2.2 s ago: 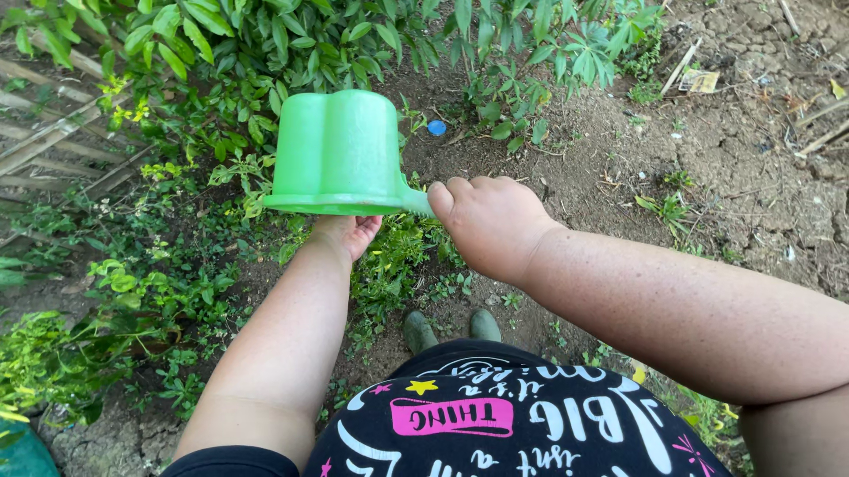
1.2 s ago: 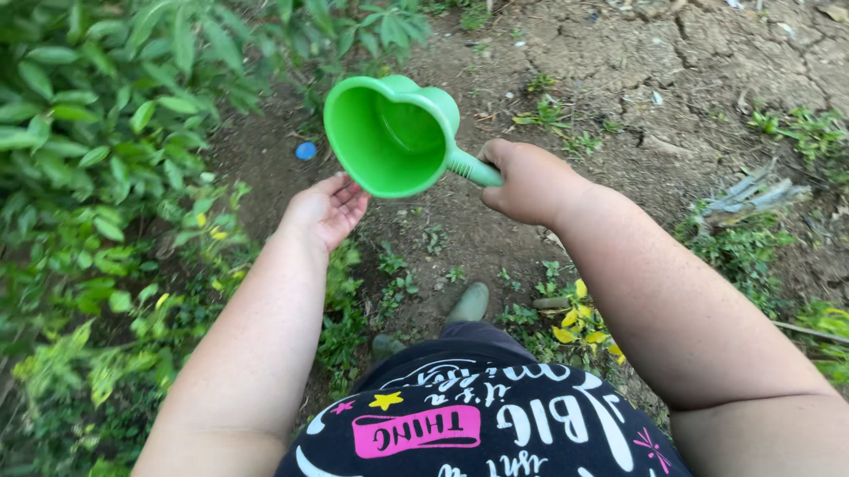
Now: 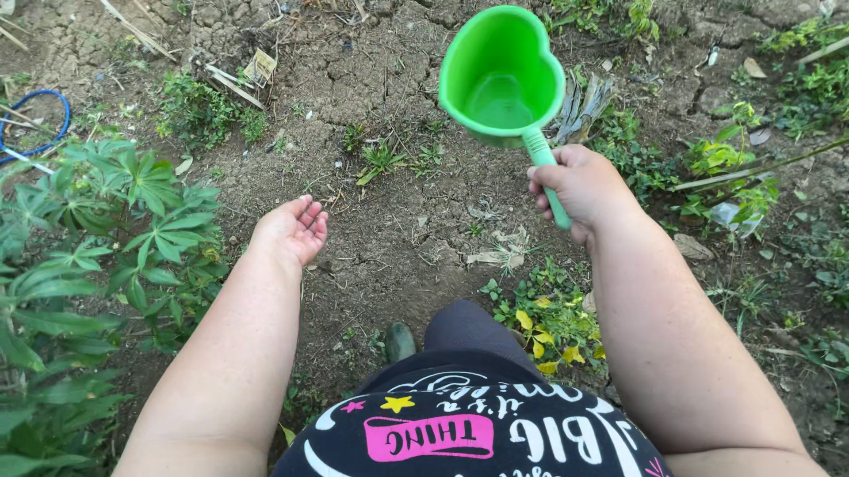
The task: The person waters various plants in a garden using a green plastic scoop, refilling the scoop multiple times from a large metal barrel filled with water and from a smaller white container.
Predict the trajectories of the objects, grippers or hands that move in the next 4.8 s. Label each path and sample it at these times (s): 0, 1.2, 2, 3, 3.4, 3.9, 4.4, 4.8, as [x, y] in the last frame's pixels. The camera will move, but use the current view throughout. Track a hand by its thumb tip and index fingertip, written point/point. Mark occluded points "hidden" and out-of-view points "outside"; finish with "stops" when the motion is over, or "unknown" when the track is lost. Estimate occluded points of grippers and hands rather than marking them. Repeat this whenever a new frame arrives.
green heart-shaped plastic scoop: [504, 80] outside outside outside outside outside outside outside
left hand: [305, 200]/[311, 200] outside outside outside outside outside outside outside
right hand: [531, 175]/[534, 175] outside outside outside outside outside outside outside

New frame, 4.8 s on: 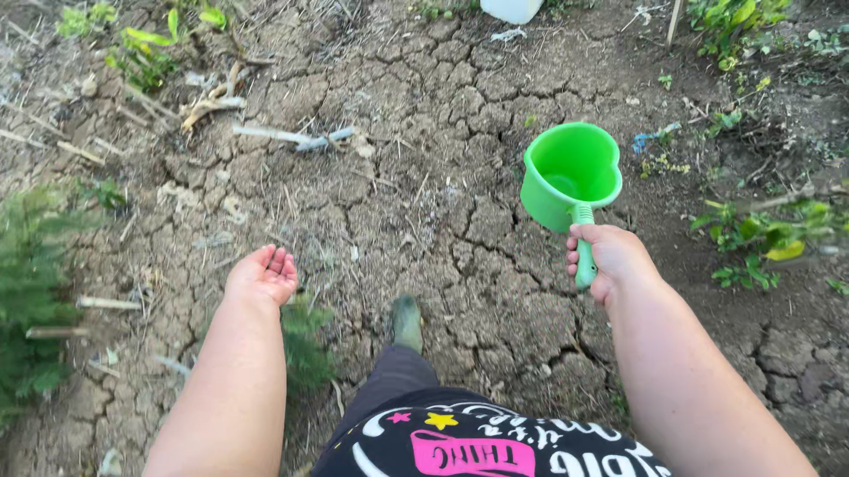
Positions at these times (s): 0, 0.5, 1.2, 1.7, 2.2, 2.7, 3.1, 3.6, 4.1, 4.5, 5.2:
green heart-shaped plastic scoop: [572, 176] [550, 17] outside outside outside outside outside outside outside outside outside
left hand: [267, 247]/[272, 248] [291, 96]/[296, 98] outside outside outside outside outside outside outside outside outside
right hand: [576, 227]/[575, 233] [547, 67]/[548, 72] outside outside outside outside outside outside outside outside outside

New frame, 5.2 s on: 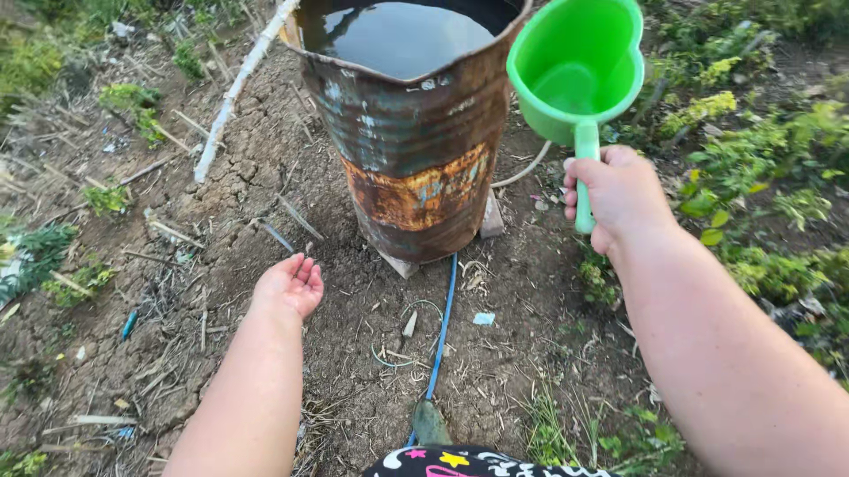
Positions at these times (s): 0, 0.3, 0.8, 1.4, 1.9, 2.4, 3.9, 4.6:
green heart-shaped plastic scoop: [576, 73] outside outside [391, 47] [377, 15] outside outside hidden
left hand: [295, 256]/[302, 255] [286, 204]/[293, 204] [237, 209]/[244, 212] [252, 254]/[257, 254] [242, 281]/[248, 279] [234, 323]/[239, 319] outside outside
right hand: [567, 163]/[574, 165] [502, 49]/[508, 58] [452, 24]/[454, 11] [434, 64]/[431, 62] [411, 35]/[415, 37] outside outside outside

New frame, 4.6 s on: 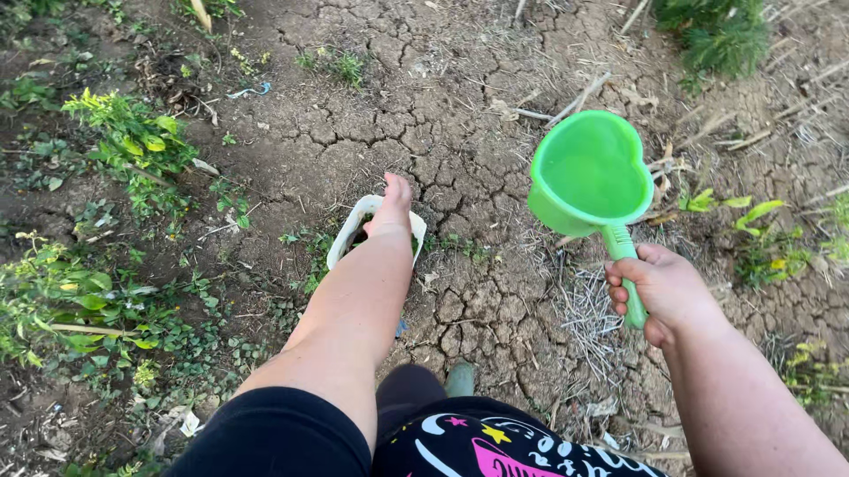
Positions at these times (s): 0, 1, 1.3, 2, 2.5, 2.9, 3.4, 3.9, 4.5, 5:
green heart-shaped plastic scoop: [590, 175] outside outside outside outside outside outside outside outside outside
left hand: [368, 222]/[390, 206] [235, 118]/[241, 120] [211, 89]/[216, 90] outside outside outside outside outside outside outside
right hand: [609, 267]/[614, 265] [504, 8]/[509, 4] outside outside outside outside outside outside outside outside

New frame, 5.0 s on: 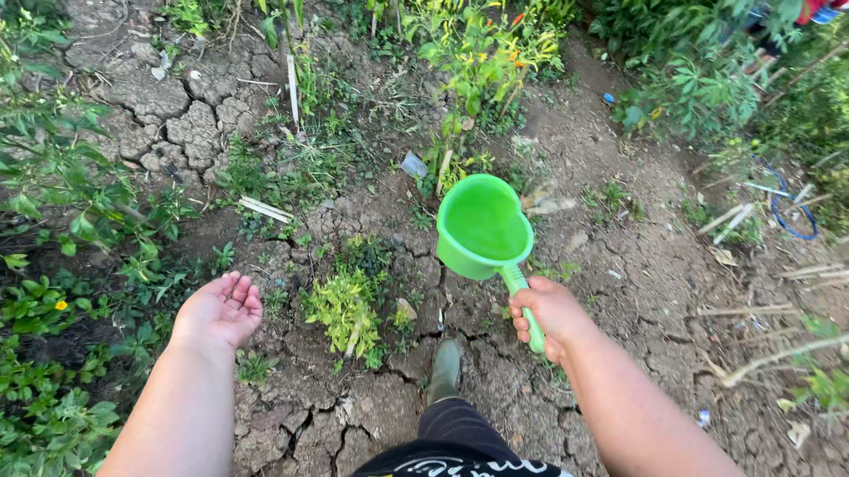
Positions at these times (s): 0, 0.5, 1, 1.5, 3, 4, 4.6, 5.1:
green heart-shaped plastic scoop: [484, 228] [472, 113] [419, 41] outside outside outside outside outside
left hand: [227, 274]/[235, 274] [285, 173]/[290, 174] [276, 96]/[283, 100] [221, 21]/[229, 27] outside outside outside outside
right hand: [512, 301]/[516, 296] [508, 170]/[511, 168] [456, 86]/[459, 86] outside outside outside outside outside

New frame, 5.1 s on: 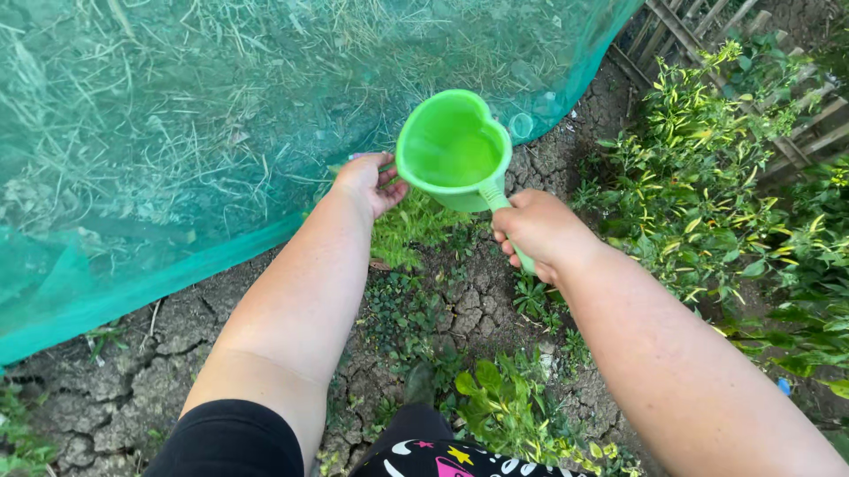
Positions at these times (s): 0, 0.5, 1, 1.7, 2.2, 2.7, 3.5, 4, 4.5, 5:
green heart-shaped plastic scoop: [454, 152] [413, 72] [462, 41] [463, 41] [367, 52] [390, 45] [450, 26] [382, 47] [403, 36] [447, 25]
left hand: [387, 156]/[388, 155] [368, 113]/[375, 112] [409, 92]/[416, 89] [417, 99]/[420, 97] [336, 117]/[343, 116] [358, 113]/[366, 110] [418, 95]/[421, 96] [352, 120]/[362, 116] [380, 120]/[382, 117] [428, 108]/[431, 107]
right hand: [495, 225]/[496, 229] [453, 150]/[455, 156] [488, 115]/[492, 118] [488, 115]/[505, 108] [410, 127]/[426, 111] [432, 119]/[443, 106] [484, 102]/[496, 87] [431, 122]/[439, 105] [452, 119]/[461, 99] [488, 114]/[499, 92]

